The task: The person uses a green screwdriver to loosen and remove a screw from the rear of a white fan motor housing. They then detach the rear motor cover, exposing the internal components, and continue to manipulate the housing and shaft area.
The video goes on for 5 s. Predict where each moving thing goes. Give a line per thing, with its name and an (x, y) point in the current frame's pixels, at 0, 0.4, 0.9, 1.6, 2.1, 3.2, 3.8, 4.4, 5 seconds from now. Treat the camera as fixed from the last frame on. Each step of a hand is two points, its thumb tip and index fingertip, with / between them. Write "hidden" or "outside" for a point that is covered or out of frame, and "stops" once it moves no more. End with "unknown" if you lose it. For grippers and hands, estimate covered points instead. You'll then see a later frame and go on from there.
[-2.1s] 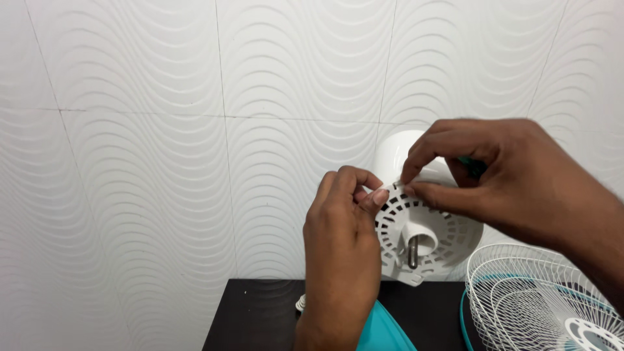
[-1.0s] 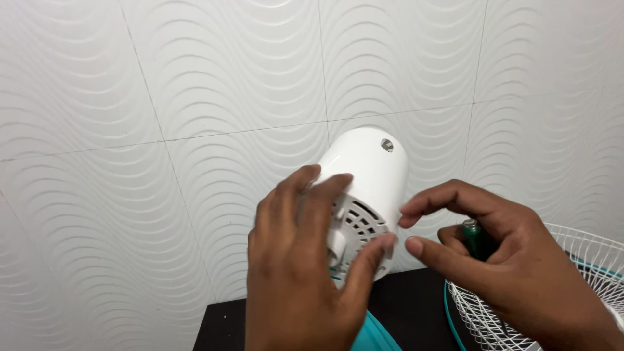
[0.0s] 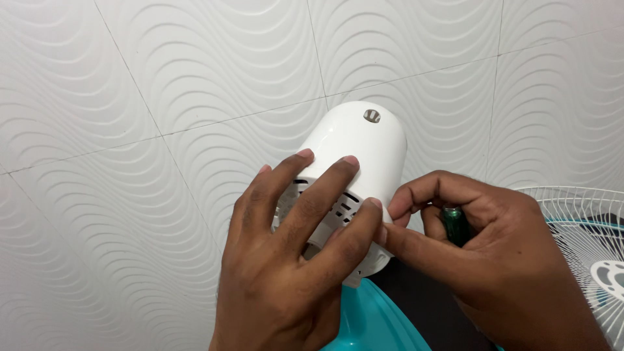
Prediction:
green screwdriver: (457, 228) (449, 229) (474, 224) (480, 233) (462, 245) (521, 192) (526, 191) (505, 187) (500, 196)
white fan motor housing: (343, 183) (348, 177) (356, 187) (352, 187) (347, 186) (346, 190) (349, 186) (348, 189) (354, 184)
left hand: (354, 235)/(379, 209) (364, 232)/(379, 226) (401, 268)/(311, 155) (402, 254)/(303, 160) (396, 251)/(312, 157) (405, 253)/(313, 156) (397, 261)/(304, 149) (397, 264)/(314, 151) (390, 263)/(331, 153)
right hand: (391, 235)/(399, 221) (393, 238)/(403, 220) (398, 225)/(412, 203) (401, 226)/(397, 202) (388, 221)/(394, 200) (586, 145)/(596, 115) (622, 135)/outside (588, 143)/(583, 109) (519, 177)/(512, 182)

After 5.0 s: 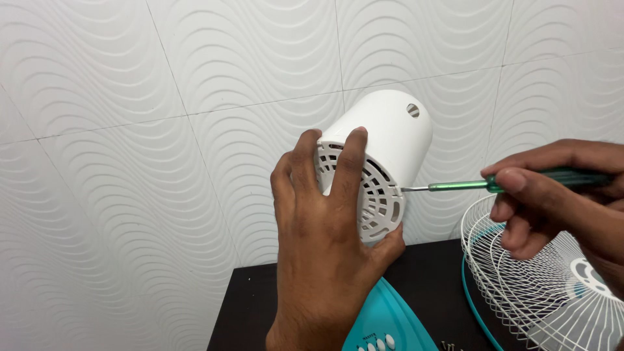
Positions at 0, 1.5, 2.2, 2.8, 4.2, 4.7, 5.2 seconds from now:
green screwdriver: (495, 183) (462, 186) (405, 206) (524, 215) (433, 188) (426, 158) (406, 129)
white fan motor housing: (374, 160) (357, 154) (353, 162) (346, 165) (364, 178) (369, 161) (366, 167)
left hand: (399, 230)/(359, 131) (391, 221)/(348, 134) (410, 208)/(337, 139) (411, 213)/(326, 135) (345, 279)/(314, 175) (366, 235)/(352, 193) (368, 250)/(333, 177)
right hand: (512, 166)/(506, 172) (490, 190)/(476, 176) (402, 259)/(413, 216) (519, 221)/(530, 200) (360, 248)/(423, 167) (377, 217)/(408, 150) (402, 212)/(405, 142)

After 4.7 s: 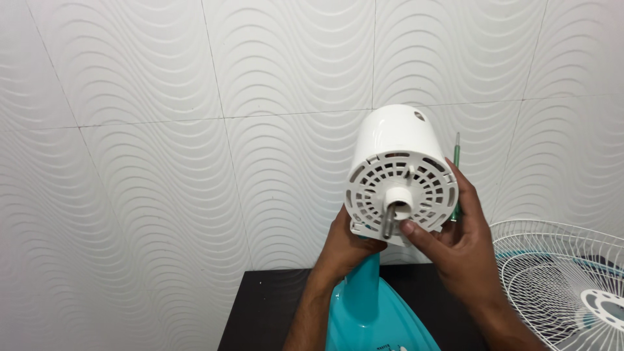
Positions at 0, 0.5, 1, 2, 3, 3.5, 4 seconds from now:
green screwdriver: (456, 174) (435, 146) (473, 157) (543, 179) (553, 214) stops
left hand: (386, 244)/(375, 202) (389, 257)/(357, 185) (403, 264)/(343, 130) (442, 214)/(378, 140) (460, 260)/(387, 137) (447, 247)/(391, 131) (447, 244)/(398, 140)
right hand: (405, 224)/(438, 166) (426, 223)/(432, 158) (447, 219)/(451, 138) (566, 168)/(539, 168) (544, 210)/(538, 205) (542, 206)/(537, 204) (535, 203)/(528, 202)

